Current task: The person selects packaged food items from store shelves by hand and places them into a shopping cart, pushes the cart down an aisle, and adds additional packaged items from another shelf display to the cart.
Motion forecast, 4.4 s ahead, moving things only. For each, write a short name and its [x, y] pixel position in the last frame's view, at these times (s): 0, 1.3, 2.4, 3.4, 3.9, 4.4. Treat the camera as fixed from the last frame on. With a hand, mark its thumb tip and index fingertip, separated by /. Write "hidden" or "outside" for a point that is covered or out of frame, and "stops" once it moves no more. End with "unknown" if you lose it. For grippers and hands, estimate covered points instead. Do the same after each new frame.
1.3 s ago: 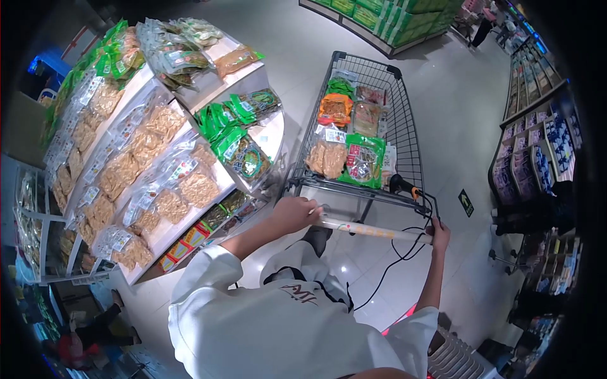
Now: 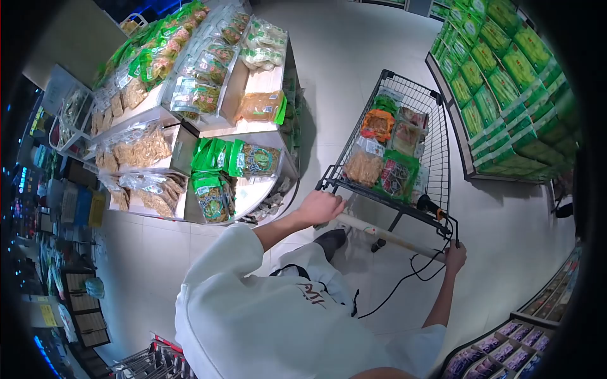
black wire shopping cart: [396, 152] [397, 97] [372, 64] [369, 55] stops
green and clear pack of lotus root slices: [264, 45] [264, 45] [264, 45] [291, 30] [305, 14] [299, 8]
left hand: [343, 203]/[333, 206] [390, 99]/[386, 103] [364, 59]/[367, 60] [285, 33]/[287, 37] [297, 19]/[294, 20] [297, 9]/[307, 13]
right hand: [454, 240]/[450, 248] [469, 113]/[471, 121] [342, 44]/[340, 35] [297, 31]/[297, 34] [309, 18]/[306, 22] [310, 12]/[306, 9]

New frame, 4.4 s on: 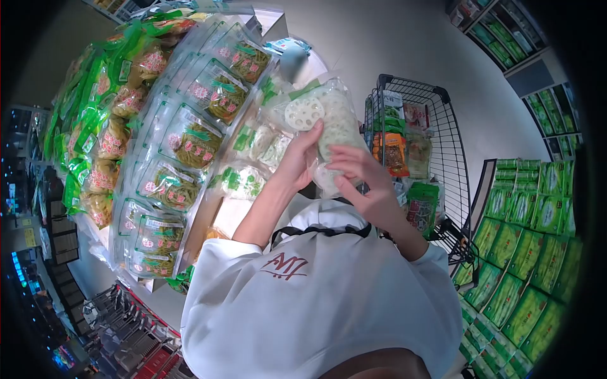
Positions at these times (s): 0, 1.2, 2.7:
green and clear pack of lotus root slices: [322, 131] [370, 152] [422, 102]
left hand: [318, 118]/[342, 119] [368, 147]/[377, 142] [374, 139]/[372, 144]
right hand: [342, 179]/[338, 153] [367, 192]/[349, 183] [404, 125]/[400, 132]

